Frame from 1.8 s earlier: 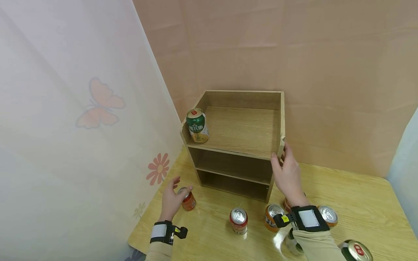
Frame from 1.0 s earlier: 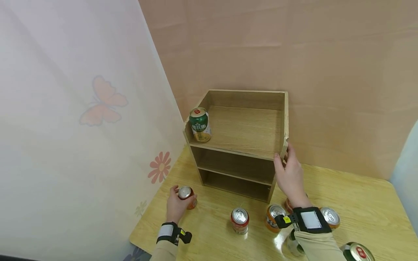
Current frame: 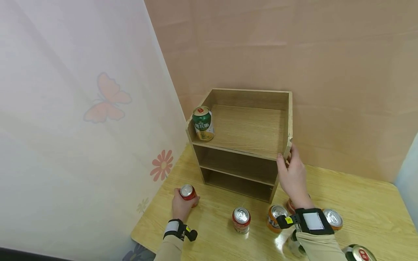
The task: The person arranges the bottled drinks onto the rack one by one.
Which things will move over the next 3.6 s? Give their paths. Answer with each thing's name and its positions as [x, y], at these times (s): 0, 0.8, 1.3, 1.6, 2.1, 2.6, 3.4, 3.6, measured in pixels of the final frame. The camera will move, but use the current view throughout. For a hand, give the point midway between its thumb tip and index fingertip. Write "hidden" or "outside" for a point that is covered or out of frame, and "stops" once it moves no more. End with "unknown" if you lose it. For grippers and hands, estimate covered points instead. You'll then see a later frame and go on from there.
red cola can: [189, 195] [190, 186] [195, 179] [196, 177] [201, 177] [203, 175] [205, 170] [207, 168]
left hand: [193, 196] [193, 186] [199, 178] [203, 176] [209, 177] [208, 177] [208, 173] [210, 173]

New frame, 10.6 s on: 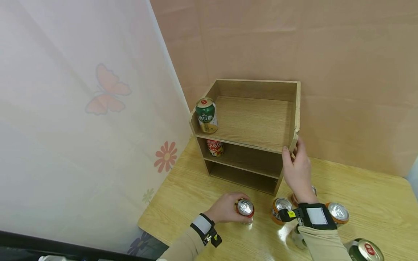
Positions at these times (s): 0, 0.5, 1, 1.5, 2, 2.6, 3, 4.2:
red cola can: [245, 211] [245, 211] [246, 210] [243, 205] [238, 198] [232, 186] [231, 180] [228, 157]
left hand: [255, 214] [256, 216] [254, 213] [252, 207] [247, 198] [239, 188] [237, 183] [235, 158]

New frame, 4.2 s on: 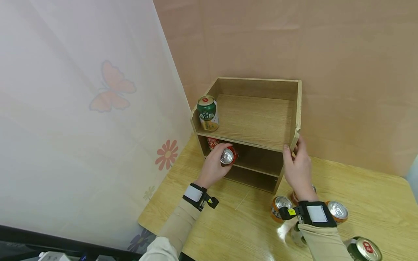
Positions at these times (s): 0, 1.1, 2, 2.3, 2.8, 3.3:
left hand: [235, 156] [235, 148] [238, 145] stops

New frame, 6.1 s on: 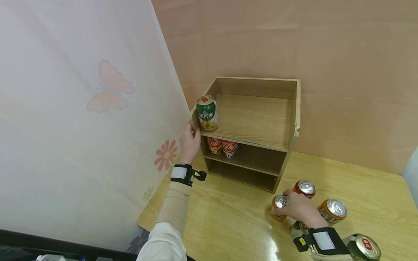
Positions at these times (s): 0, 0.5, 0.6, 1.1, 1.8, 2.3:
orange soda can: [279, 208] [279, 207] [279, 207] [278, 207] [268, 202] [246, 183]
right hand: [283, 206] [282, 207] [282, 207] [282, 207] [269, 202] [251, 185]

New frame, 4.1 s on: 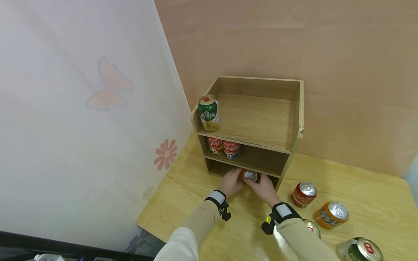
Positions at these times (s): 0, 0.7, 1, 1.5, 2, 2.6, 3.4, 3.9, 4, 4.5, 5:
orange soda can: [248, 176] [241, 172] [240, 172] [240, 173] [240, 171] [230, 167] [219, 166] stops
left hand: [248, 178] [245, 172] [245, 172] [244, 171] [247, 173] [236, 170] [222, 164] [222, 161] [222, 161] [222, 166] [204, 149]
right hand: [255, 175] [286, 166] [312, 144] [300, 130] [302, 134] stops

